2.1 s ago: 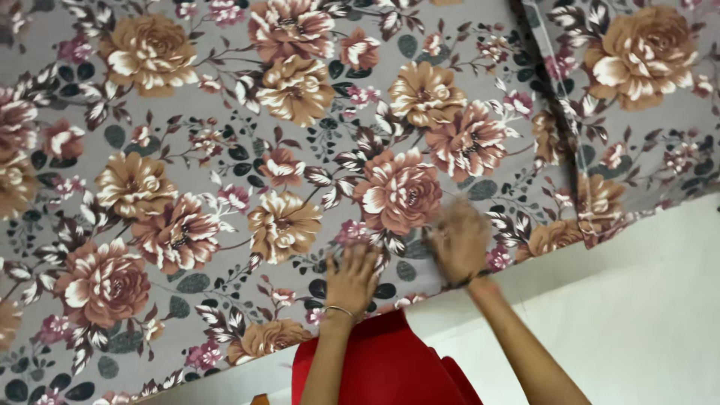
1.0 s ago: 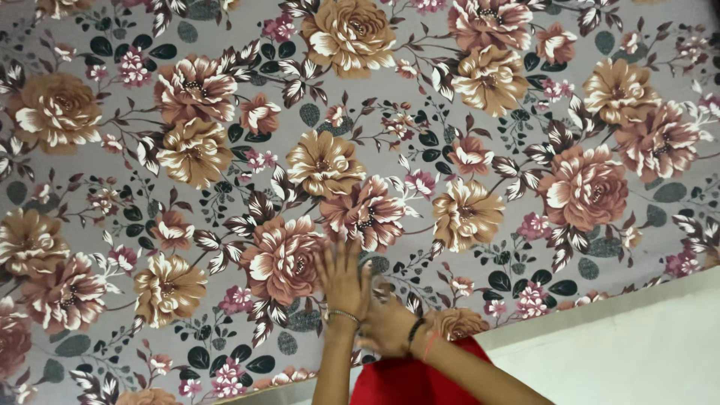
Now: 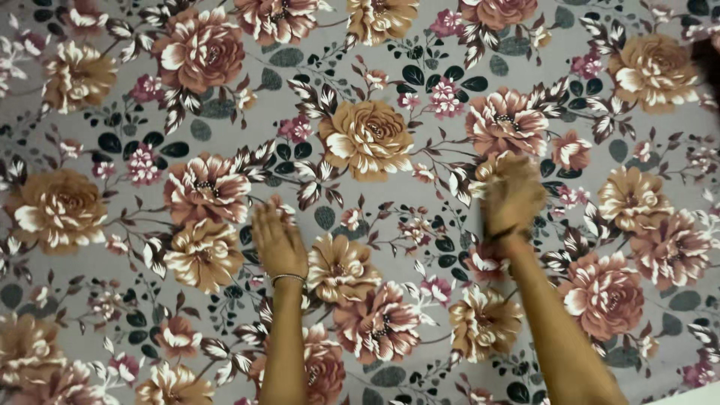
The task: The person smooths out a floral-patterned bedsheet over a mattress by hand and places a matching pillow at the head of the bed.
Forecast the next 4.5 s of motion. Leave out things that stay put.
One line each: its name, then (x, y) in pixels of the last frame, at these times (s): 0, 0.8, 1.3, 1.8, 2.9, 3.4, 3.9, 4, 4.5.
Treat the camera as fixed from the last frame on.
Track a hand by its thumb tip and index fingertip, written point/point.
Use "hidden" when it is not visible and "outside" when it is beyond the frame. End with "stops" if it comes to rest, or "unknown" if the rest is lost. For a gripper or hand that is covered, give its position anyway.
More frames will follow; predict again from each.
left hand: (296, 223)/(277, 201) (334, 187)/(302, 169) (356, 173)/(319, 156) (360, 161)/(320, 147) (279, 261)/(257, 236) (189, 341)/(156, 325) outside/(186, 399) outside/(180, 404) outside
right hand: (486, 189)/(500, 175) (417, 76)/(439, 46) outside (336, 53)/(332, 16) (348, 311)/(340, 271) (345, 363)/(343, 337) (366, 401)/(384, 373) outside outside

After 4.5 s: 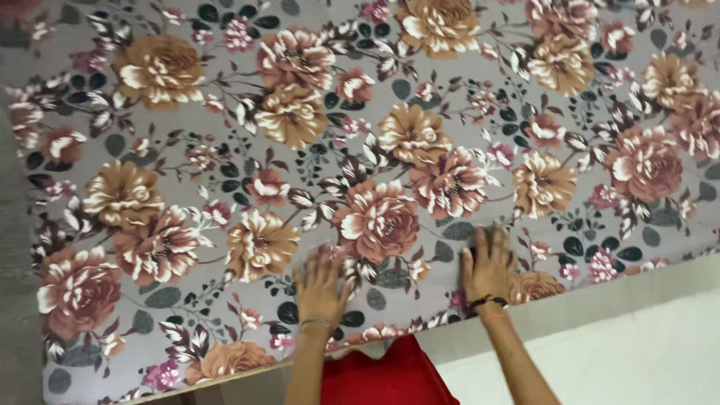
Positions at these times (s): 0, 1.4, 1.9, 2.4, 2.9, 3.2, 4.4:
left hand: (349, 280)/(337, 249) (282, 231)/(278, 199) (196, 167)/(180, 141) (170, 71)/(144, 46) (189, 70)/(155, 41) (200, 78)/(170, 46) (162, 88)/(128, 62)
right hand: (459, 257)/(472, 236) (263, 281)/(264, 268) (356, 115)/(373, 93) (243, 112)/(242, 110) (249, 64)/(259, 48) outside (237, 20)/outside

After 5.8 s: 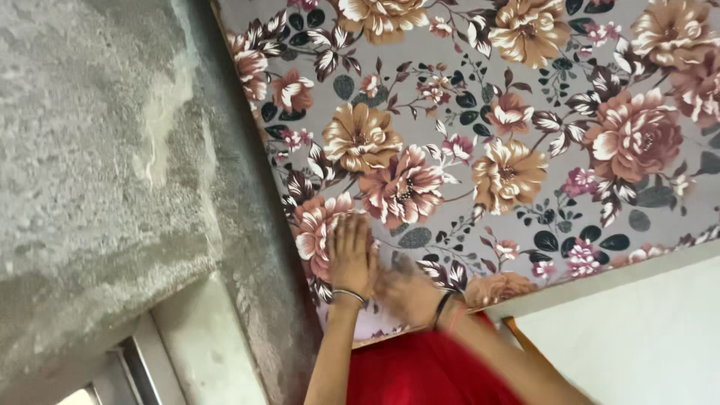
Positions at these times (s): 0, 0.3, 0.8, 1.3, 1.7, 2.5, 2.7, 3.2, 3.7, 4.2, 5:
left hand: (373, 249)/(361, 220) (358, 297)/(339, 268) (346, 331)/(304, 328) (361, 341)/(349, 347) (370, 350)/(352, 352) (364, 351)/(341, 348) (407, 361)/(401, 329) (407, 341)/(444, 318) (375, 338)/(420, 311) (390, 350)/(405, 319) (482, 310)/(483, 281)
right hand: (390, 306)/(380, 290) (428, 304)/(426, 293) outside/(370, 392) (488, 328)/(484, 323) (489, 317)/(482, 317) (485, 321)/(479, 316) (502, 311)/(493, 307) (533, 284)/(522, 283) (523, 276)/(519, 279) (550, 280)/(559, 281) (568, 283)/(568, 248)

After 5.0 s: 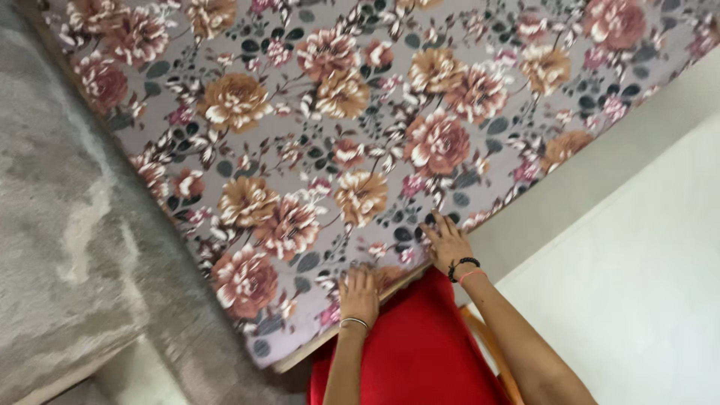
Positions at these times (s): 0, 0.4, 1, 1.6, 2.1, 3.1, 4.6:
orange plastic armchair: (491, 358) (491, 358) (491, 358) (491, 358) (491, 358) (491, 358) outside
left hand: (373, 293)/(369, 270) (459, 259)/(451, 233) (471, 261)/(452, 235) (508, 294)/(476, 287) (622, 329)/(590, 339) outside outside
right hand: (431, 251)/(421, 223) (493, 229)/(476, 196) (501, 211)/(487, 186) (511, 291)/(480, 277) (616, 324)/(578, 319) outside (483, 301)/(458, 292)

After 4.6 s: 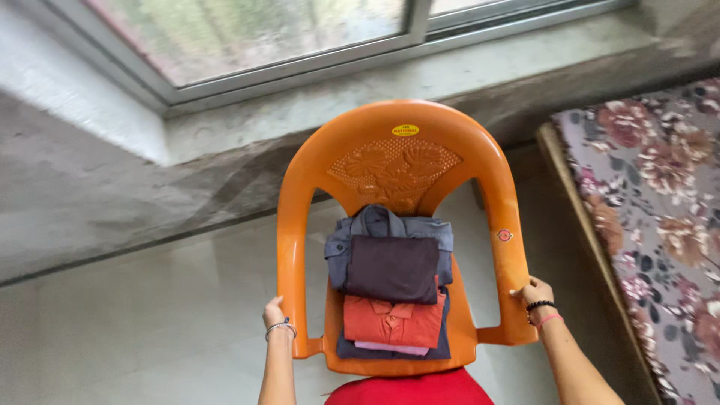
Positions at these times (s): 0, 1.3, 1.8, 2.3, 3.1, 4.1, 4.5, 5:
orange plastic armchair: (396, 231) (399, 228) (395, 221) (359, 210) stops
left hand: (280, 295)/(286, 291) (310, 299)/(315, 301) (344, 317)/(305, 311) (395, 281)/(368, 278) (400, 288)/(390, 258) (552, 356)/(558, 320) outside outside
right hand: (510, 288)/(514, 272) (517, 255)/(525, 240) (525, 265)/(512, 239) (454, 271)/(462, 254) (426, 286)/(416, 259) (544, 355)/(558, 322) outside outside

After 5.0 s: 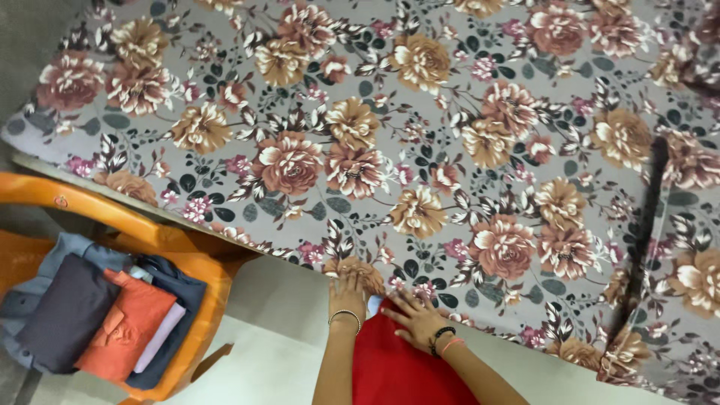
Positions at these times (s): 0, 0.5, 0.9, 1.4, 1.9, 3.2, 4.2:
left hand: (363, 295)/(360, 270) (432, 332)/(428, 297) (478, 363)/(487, 326) (539, 380)/(544, 352) (603, 388)/(591, 355) (707, 370)/(687, 342) outside/(716, 317)
right hand: (397, 329)/(387, 304) (468, 332)/(467, 303) (539, 352)/(545, 326) outside/(592, 386) outside/(655, 393) outside outside

